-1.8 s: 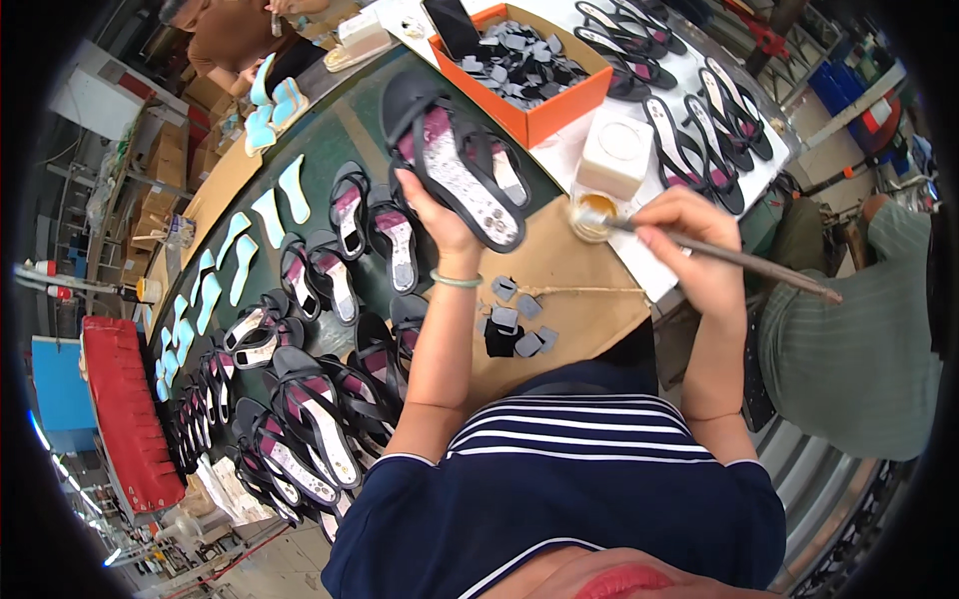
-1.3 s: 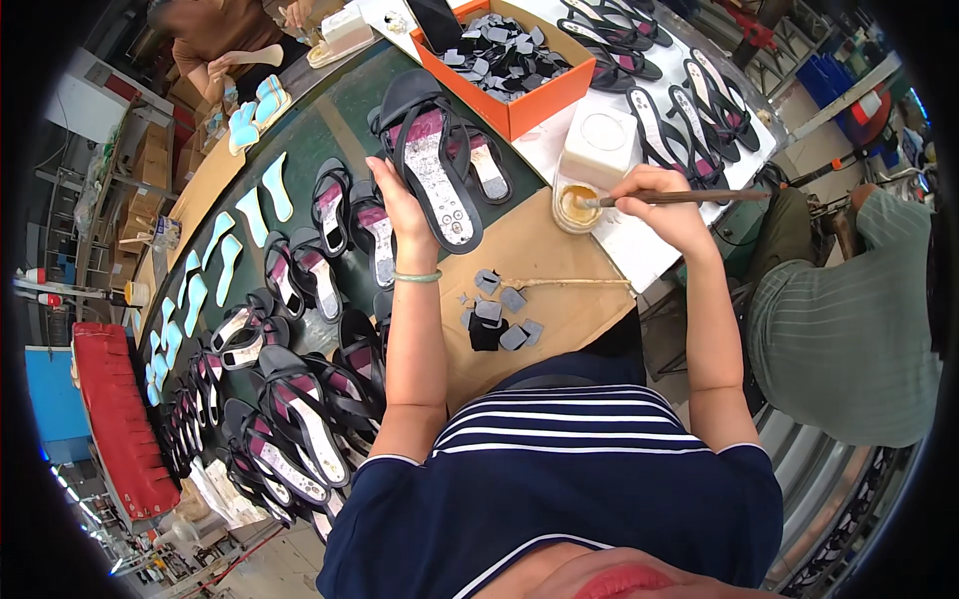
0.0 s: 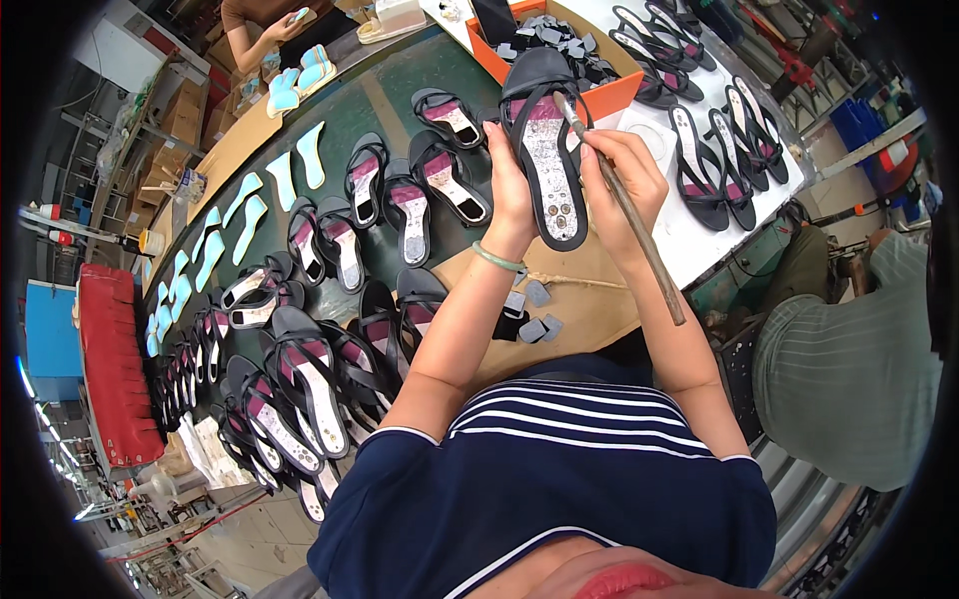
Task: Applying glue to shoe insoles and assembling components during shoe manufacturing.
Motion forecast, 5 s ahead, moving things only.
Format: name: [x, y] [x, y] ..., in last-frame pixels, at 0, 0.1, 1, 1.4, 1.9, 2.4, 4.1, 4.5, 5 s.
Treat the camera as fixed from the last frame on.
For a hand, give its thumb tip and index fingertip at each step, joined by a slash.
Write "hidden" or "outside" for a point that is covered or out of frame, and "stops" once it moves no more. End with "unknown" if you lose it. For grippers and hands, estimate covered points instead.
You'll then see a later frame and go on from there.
black strappy sandal: [545, 150] [547, 150] [546, 150] [545, 156] [541, 150] [522, 137] [621, 206] [619, 222] [611, 232]
long-handled glue brush: [622, 207] [620, 207] [639, 188] [659, 176] [667, 179] [647, 258] [635, 146] [645, 155] [697, 157]
left hand: [485, 121]/[547, 111] [486, 120]/[548, 109] [483, 121]/[540, 115] [483, 120]/[544, 113] [473, 117]/[535, 106] [453, 109]/[510, 95] [605, 125]/[635, 143] [615, 163]/[640, 173] [618, 172]/[639, 187]
right hand: [591, 152]/[591, 140] [590, 150]/[590, 138] [579, 147]/[576, 133] [591, 146]/[587, 139] [597, 164]/[594, 158] [586, 227]/[586, 220] [629, 206]/[601, 225] [638, 212]/[611, 231] [667, 209]/[643, 218]

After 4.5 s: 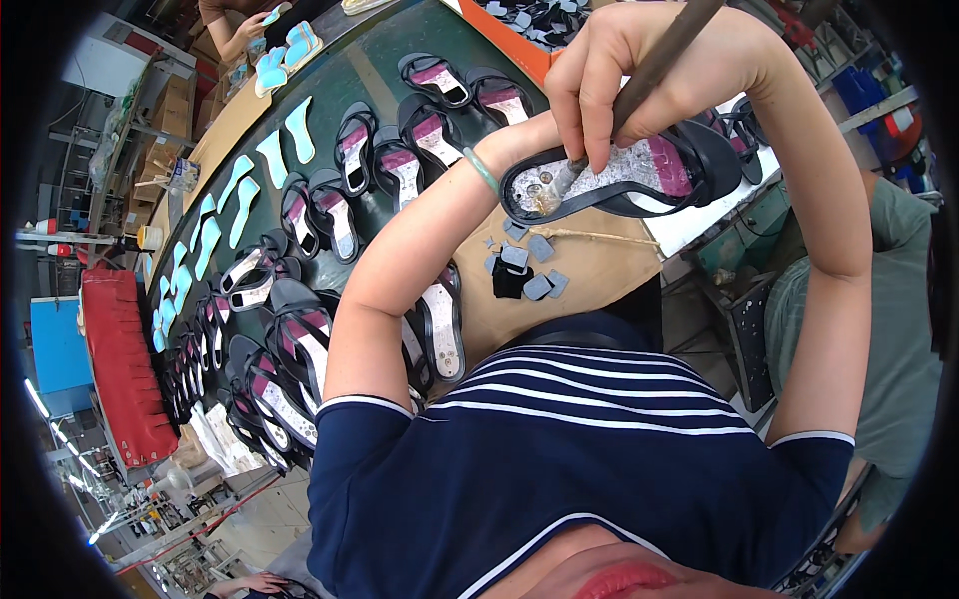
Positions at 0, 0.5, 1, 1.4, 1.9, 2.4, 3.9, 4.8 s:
black strappy sandal: [617, 171] [609, 181] [592, 172] [584, 169] [566, 138] [581, 164] [573, 109] [467, 84]
long-handled glue brush: [637, 87] [694, 92] [736, 112] [745, 123] [736, 134] [712, 124] [721, 152] [811, 173]
left hand: [610, 110]/[636, 120] [613, 119]/[636, 136] [593, 91]/[619, 136] [585, 89]/[612, 138] [553, 62]/[593, 101] [591, 85]/[617, 129] [525, 50]/[584, 71] [400, 75]/[453, 45]
right hand: [634, 149]/[606, 168] [666, 147]/[640, 157] [692, 155]/[673, 161] [701, 161]/[684, 168] [663, 144]/[652, 141] [660, 162]/[636, 170] [653, 107]/[644, 97] [798, 170]/[783, 165]

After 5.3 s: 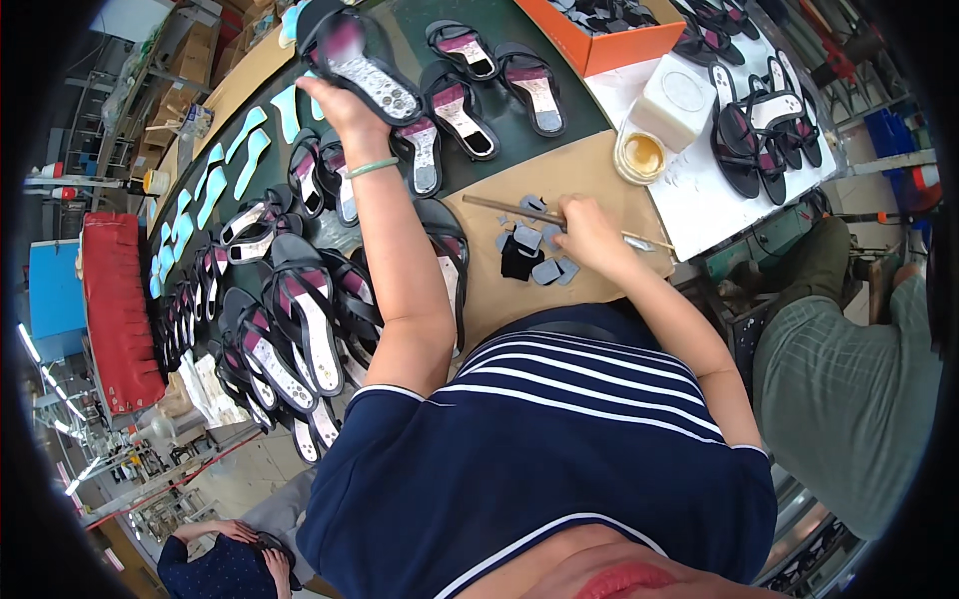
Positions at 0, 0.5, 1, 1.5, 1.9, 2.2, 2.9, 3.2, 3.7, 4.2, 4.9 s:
black strappy sandal: [357, 66] [351, 76] [403, 64] [400, 61] [420, 57] [420, 54] [453, 56] [529, 65] [555, 79] [550, 88] [512, 39]
long-handled glue brush: [557, 220] [540, 247] [623, 151] [596, 203] [597, 209] [596, 219] [637, 167] [668, 107] [574, 91] [741, 152] [840, 253]
small grey heel pad: hidden hidden hidden hidden hidden hidden [616, 205] [595, 152] [560, 156] [570, 148] [528, 47]
left hand: [294, 80]/[334, 37] [292, 93]/[336, 55] [343, 67]/[392, 42] [333, 68]/[382, 37] [357, 55]/[410, 29] [358, 52]/[409, 30] [383, 53]/[441, 34] [459, 48]/[524, 38] [484, 52]/[548, 52] [494, 67]/[553, 57] [473, 41]/[508, 32]
right hand: [560, 233]/[567, 223] [553, 249]/[540, 233] [610, 169]/[613, 167] [603, 213]/[599, 207] [605, 217]/[603, 204] [604, 219]/[604, 217] [618, 196]/[622, 192] [598, 149]/[604, 132] [560, 147]/[568, 136] [694, 137]/[706, 130] [802, 223]/[804, 225]

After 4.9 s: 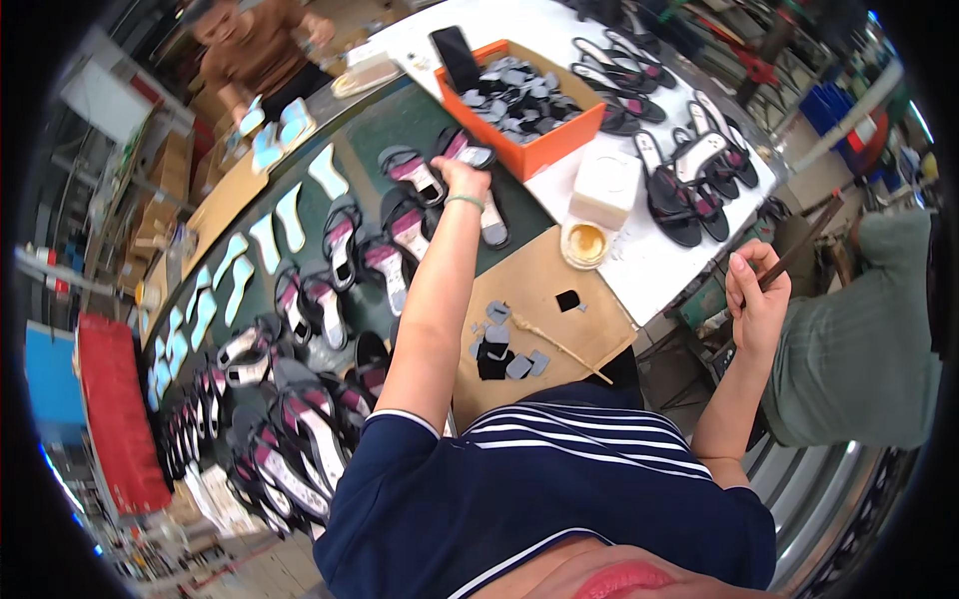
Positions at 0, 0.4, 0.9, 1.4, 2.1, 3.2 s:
black strappy sandal: [465, 150] [470, 157] [492, 152] stops
long-handled glue brush: [779, 267] [764, 296] [731, 284] [717, 259] hidden hidden
black strappy sandal: [686, 168] [686, 168] [686, 168] [682, 167] [513, 86] [442, 205]
black strappy sandal: [704, 199] [704, 199] [704, 199] [704, 199] [678, 135] [641, 181]
left hand: [431, 157]/[460, 143] [438, 141]/[469, 137] [573, 145]/[558, 123] [657, 200]/[662, 203] [381, 75]/[402, 60] [335, 156]/[362, 159]
right hand: [737, 256]/[740, 257] [758, 259]/[754, 264] [734, 254]/[726, 254] [719, 228]/[718, 237] [695, 80]/[690, 75] [743, 158]/[752, 170]

